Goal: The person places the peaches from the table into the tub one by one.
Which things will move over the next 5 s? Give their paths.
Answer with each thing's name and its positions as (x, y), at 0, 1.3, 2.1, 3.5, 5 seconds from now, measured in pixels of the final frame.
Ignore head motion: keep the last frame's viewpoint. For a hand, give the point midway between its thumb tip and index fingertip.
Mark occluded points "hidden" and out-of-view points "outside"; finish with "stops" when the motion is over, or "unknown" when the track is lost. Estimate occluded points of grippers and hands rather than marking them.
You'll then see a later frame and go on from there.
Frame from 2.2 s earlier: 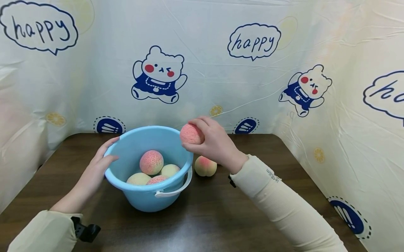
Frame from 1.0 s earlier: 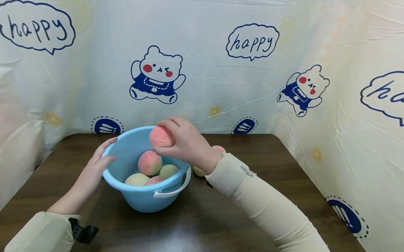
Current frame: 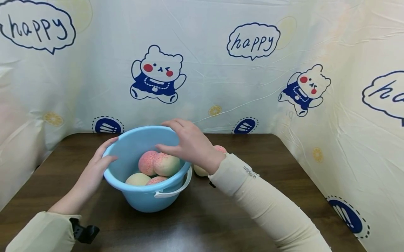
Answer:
right hand: (153, 137) (184, 134) (194, 145) (194, 160) (191, 165)

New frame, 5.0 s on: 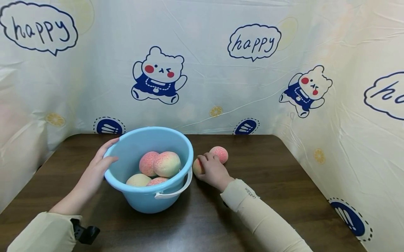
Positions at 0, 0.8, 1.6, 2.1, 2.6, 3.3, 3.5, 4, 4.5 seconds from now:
yellow peach with red blush: (203, 167) (202, 165) (205, 161) (206, 157) (207, 151) (206, 141) (205, 140) (201, 137) (196, 135)
right hand: (192, 166) (192, 165) (194, 161) (196, 157) (196, 151) (197, 141) (197, 139) (192, 137) (187, 135)

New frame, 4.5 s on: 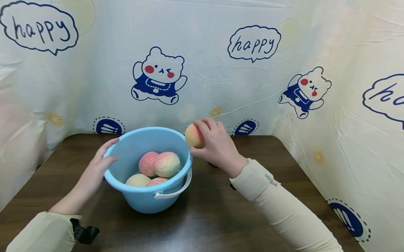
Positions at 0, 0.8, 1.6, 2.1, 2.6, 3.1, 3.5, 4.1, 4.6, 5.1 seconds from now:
yellow peach with red blush: (196, 136) (176, 138) (158, 140) (146, 143) (141, 144) (137, 173) stops
right hand: (186, 135) (166, 139) (149, 140) (135, 144) (131, 143) (134, 140) (142, 140) (155, 135) (170, 133) (182, 134)

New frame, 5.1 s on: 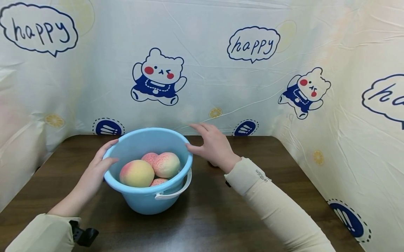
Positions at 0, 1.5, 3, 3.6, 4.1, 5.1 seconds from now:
right hand: (182, 135) (201, 143) (209, 153) stops

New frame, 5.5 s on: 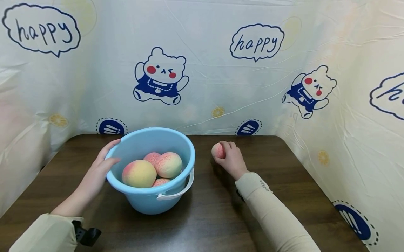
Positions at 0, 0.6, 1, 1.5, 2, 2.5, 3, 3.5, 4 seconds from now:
pink and cream speckled peach: (220, 152) (219, 145) (217, 140) (216, 134) (213, 130) (208, 129) (198, 129) (188, 128) (176, 130)
right hand: (212, 150) (212, 143) (209, 139) (208, 133) (205, 130) (200, 128) (191, 128) (181, 129) (169, 131)

